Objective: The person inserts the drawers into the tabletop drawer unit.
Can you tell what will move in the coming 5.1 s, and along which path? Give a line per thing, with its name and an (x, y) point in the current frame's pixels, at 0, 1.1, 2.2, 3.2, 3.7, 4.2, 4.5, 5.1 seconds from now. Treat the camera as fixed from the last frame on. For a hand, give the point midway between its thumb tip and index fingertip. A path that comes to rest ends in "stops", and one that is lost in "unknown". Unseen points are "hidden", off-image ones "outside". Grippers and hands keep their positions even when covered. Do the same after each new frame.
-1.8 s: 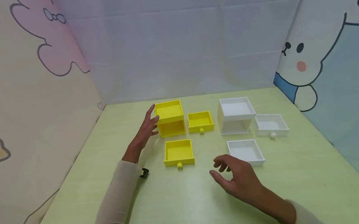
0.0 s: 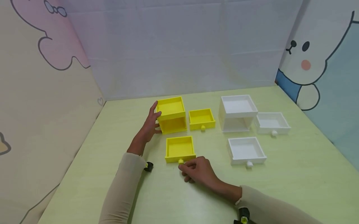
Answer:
yellow drawer with knob: (181, 149) (180, 148) (173, 141) (176, 136) (176, 136) (176, 135) (176, 134) (175, 132)
right hand: (179, 169) (177, 163) (172, 156) (174, 149) (173, 148) (174, 147) (174, 146) (174, 144)

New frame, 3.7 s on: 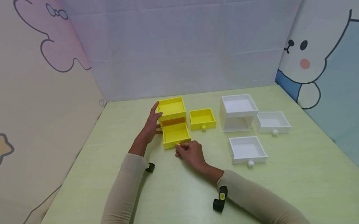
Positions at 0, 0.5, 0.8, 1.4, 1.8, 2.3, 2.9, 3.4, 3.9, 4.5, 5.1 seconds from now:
yellow drawer with knob: (177, 136) (177, 135) (176, 134) (176, 132) (175, 130) (174, 128) stops
right hand: (174, 148) (175, 147) (175, 147) (175, 144) (174, 140) (174, 135) (173, 132) (180, 134) (200, 135) (203, 130) (202, 126)

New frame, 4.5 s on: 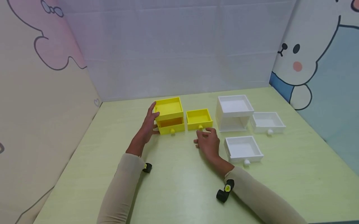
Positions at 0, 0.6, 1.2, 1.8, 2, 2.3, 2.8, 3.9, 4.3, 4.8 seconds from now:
yellow drawer with knob: (199, 119) (199, 118) (199, 118) (198, 119) (198, 120) (199, 121) (202, 121) (203, 129) (201, 133) (195, 137)
right hand: (200, 130) (199, 126) (197, 127) (195, 128) (195, 129) (195, 130) (197, 130) (200, 140) (199, 145) (193, 150)

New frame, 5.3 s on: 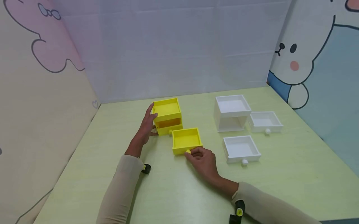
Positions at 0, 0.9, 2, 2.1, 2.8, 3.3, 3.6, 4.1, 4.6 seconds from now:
yellow drawer with knob: (187, 141) (173, 141) (168, 132) (169, 131) (170, 131) (169, 129) (169, 127) stops
right hand: (186, 155) (173, 156) (168, 145) (169, 146) (169, 144) (168, 141) (169, 138) (168, 135) (168, 133)

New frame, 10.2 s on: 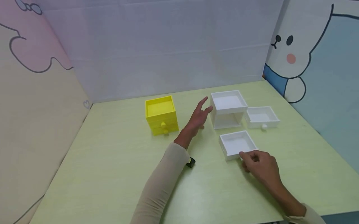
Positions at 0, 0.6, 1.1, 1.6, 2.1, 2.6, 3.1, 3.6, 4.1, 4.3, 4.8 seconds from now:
white drawer with knob: (239, 145) (239, 144) (238, 142) (234, 143) (237, 139) (237, 137) (234, 137) (233, 133) stops
right hand: (241, 157) (238, 158) (240, 153) (238, 152) (239, 150) (238, 149) (236, 148) (234, 144) (232, 141) stops

